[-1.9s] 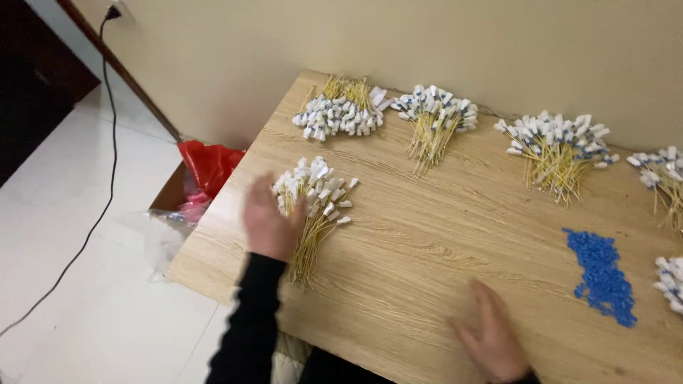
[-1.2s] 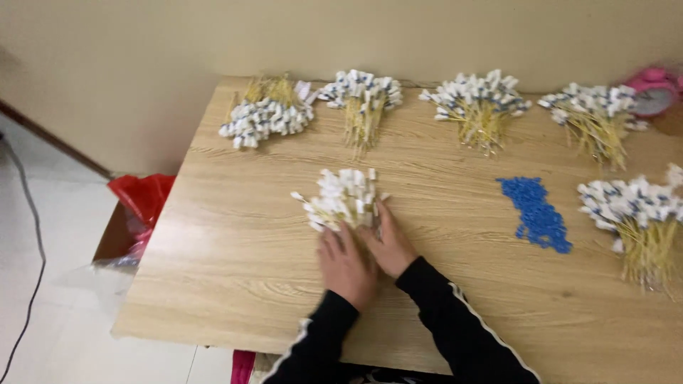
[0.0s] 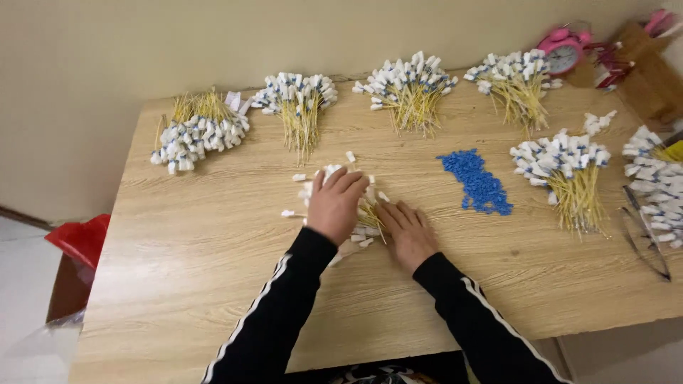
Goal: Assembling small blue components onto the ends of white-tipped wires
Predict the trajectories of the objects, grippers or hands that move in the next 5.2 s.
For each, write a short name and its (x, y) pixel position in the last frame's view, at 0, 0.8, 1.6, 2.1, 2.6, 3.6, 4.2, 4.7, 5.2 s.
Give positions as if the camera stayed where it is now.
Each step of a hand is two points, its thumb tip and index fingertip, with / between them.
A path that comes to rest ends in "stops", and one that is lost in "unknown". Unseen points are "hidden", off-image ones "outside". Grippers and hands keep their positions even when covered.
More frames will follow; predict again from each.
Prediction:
white-tipped yellow wire: hidden hidden (370, 251) (372, 263) (377, 254) (384, 263) (373, 276) (356, 289) (356, 289)
small blue component: hidden hidden hidden hidden (414, 252) (384, 260) (374, 275) (359, 288) (359, 288)
left hand: (358, 195)/(366, 183) (352, 182)/(351, 179) (362, 264)/(366, 258) (372, 271)/(378, 259) (369, 267)/(371, 251) (380, 271)/(384, 260) (370, 274)/(372, 268) (308, 239)/(309, 230) (282, 253)/(283, 244)
right hand: (386, 237)/(378, 207) (472, 226)/(469, 204) (459, 227)/(450, 219) (448, 227)/(449, 226) (426, 255)/(420, 247) (389, 263)/(385, 259) (390, 276)/(383, 266) (470, 235)/(474, 221) (467, 225)/(473, 217)

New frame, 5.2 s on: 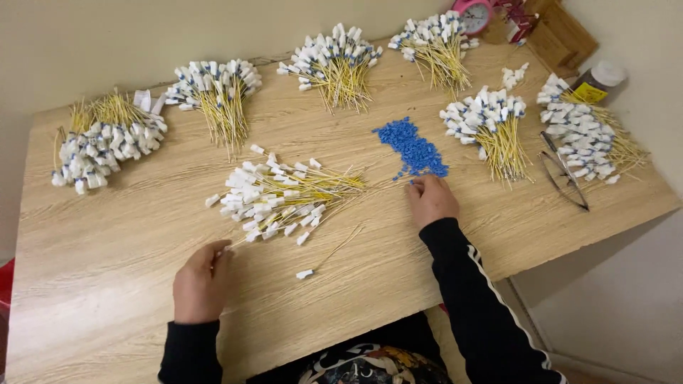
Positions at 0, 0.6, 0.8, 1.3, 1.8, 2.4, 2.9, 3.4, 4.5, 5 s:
bundle of yellow wires with white-and-blue tips: (490, 129) (490, 129) (490, 129) (490, 129) (490, 129) (490, 129) (490, 129) (490, 129) (487, 126) (493, 107)
white-tipped yellow wire: (226, 249) (314, 229) (321, 231) (323, 232) (323, 234) (323, 226) (341, 224) (334, 224) (301, 263) hidden
small blue component: hidden hidden (327, 227) (320, 229) (321, 235) (325, 227) (343, 222) (334, 222) (302, 263) hidden
left hand: (226, 252)/(226, 243) (307, 232)/(307, 218) (312, 235)/(313, 222) (324, 241)/(319, 229) (322, 242)/(317, 235) (319, 240)/(313, 228) (333, 236)/(331, 223) (330, 234)/(327, 224) (300, 269)/(301, 258) unknown
right hand: (411, 189)/(416, 181) (366, 225)/(369, 221) (328, 234)/(330, 221) (321, 233)/(323, 223) (328, 241)/(320, 227) (332, 233)/(326, 220) (345, 227)/(338, 216) (336, 229)/(332, 219) (465, 154)/(502, 121) (483, 127)/(513, 100)

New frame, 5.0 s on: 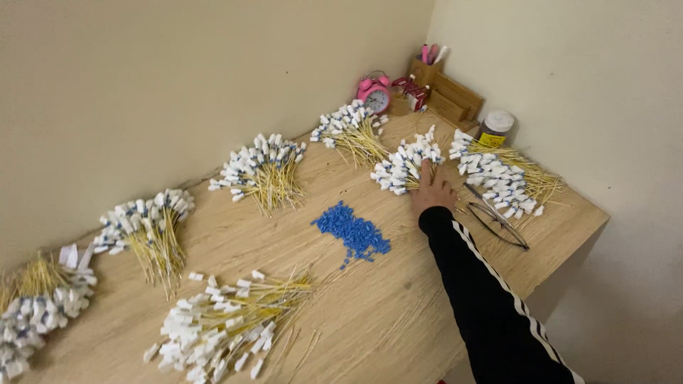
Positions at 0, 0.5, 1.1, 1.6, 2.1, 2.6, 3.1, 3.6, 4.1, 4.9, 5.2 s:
white-tipped yellow wire: hidden hidden hidden hidden hidden hidden (261, 277) (281, 329) (282, 334) (285, 337) (287, 337)
right hand: (410, 190)/(427, 162) (419, 206)/(436, 175) (331, 332)/(328, 304) (299, 328)/(290, 306) (381, 281)/(382, 260) (353, 274)/(350, 262) (340, 276)/(344, 274) (274, 333)/(274, 321) (274, 346)/(268, 336) (280, 344)/(276, 338) (283, 342)/(279, 336)

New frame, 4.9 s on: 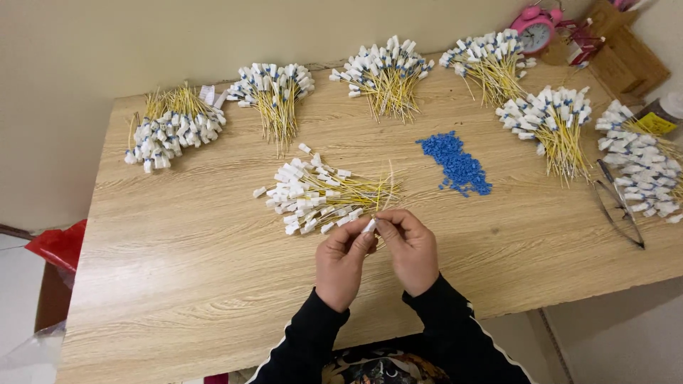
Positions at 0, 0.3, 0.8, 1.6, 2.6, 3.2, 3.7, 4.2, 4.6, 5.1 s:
white-tipped yellow wire: (371, 224) (374, 225) (372, 223) (346, 244) (331, 255) stops
white-tipped yellow wire: hidden hidden hidden hidden hidden hidden hidden hidden (342, 165) (355, 181)
left hand: (370, 234)/(369, 218) (371, 234)/(370, 219) (371, 232)/(371, 218) (344, 245)/(345, 234) (346, 174)/(342, 172) (331, 157)/(333, 157) (348, 177)/(347, 172) (340, 172)/(346, 171) (344, 174)/(345, 163) (362, 189)/(359, 177)
right hand: (380, 221)/(377, 215) (383, 221)/(380, 215) (381, 224)/(374, 215) (435, 192)/(440, 184) (443, 198)/(449, 191) (441, 196)/(447, 199) (430, 201)/(429, 197) (411, 199)/(410, 194) (388, 195)/(390, 186) (377, 191)/(377, 184)

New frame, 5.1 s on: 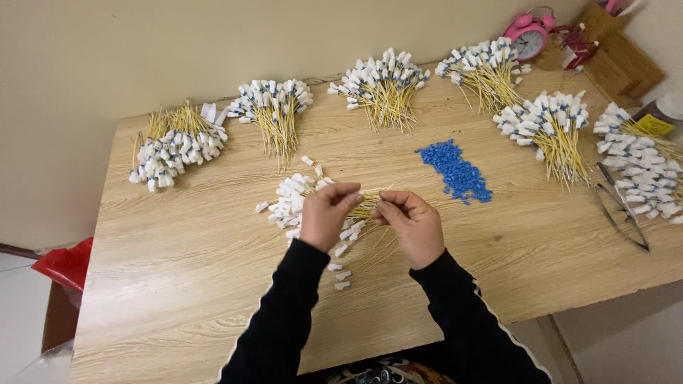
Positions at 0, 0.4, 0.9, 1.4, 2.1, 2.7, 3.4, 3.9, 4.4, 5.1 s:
white-tipped yellow wire: (359, 194) (373, 211) (375, 219) (370, 221) (339, 271) (339, 271) (339, 271) hidden hidden hidden
white-tipped yellow wire: hidden hidden hidden hidden hidden hidden (330, 186) (362, 208) (374, 215) (372, 216)
small blue component: (379, 196) (379, 205) (378, 214) (373, 220) hidden hidden hidden hidden hidden hidden
left hand: (366, 201)/(362, 190) (372, 222)/(371, 205) (373, 225)/(375, 210) (363, 227)/(366, 216) (335, 249)/(334, 242) (324, 195)/(324, 189) (335, 194)/(332, 183) (361, 217)/(356, 208) (378, 227)/(371, 220) (370, 222)/(364, 218)
right hand: (381, 204)/(381, 196) (384, 209)/(384, 201) (384, 219)/(380, 212) (389, 225)/(385, 211) (443, 194)/(451, 192) (447, 190)/(454, 194) (386, 201)/(382, 208) (370, 203)/(366, 205) (385, 206)/(379, 206) (381, 224)/(378, 211)

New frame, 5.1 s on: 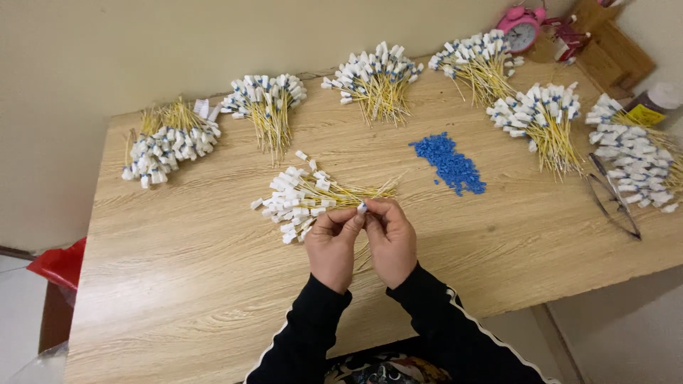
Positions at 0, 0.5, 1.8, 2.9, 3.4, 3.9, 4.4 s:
white-tipped yellow wire: (363, 208) (345, 256) (334, 266) hidden hidden hidden hidden
white-tipped yellow wire: hidden hidden (334, 168) (340, 209) (356, 215) stops
left hand: (361, 214)/(354, 210) (344, 256)/(344, 246) (326, 181)/(330, 175) (338, 217)/(336, 203) (355, 226)/(351, 216) (352, 225)/(348, 218) (347, 223)/(347, 217)
right hand: (371, 216)/(368, 203) (434, 183)/(441, 180) (422, 181)/(427, 174) (358, 213)/(360, 206) (360, 214)/(359, 210) (362, 221)/(359, 215) (362, 222)/(359, 213)

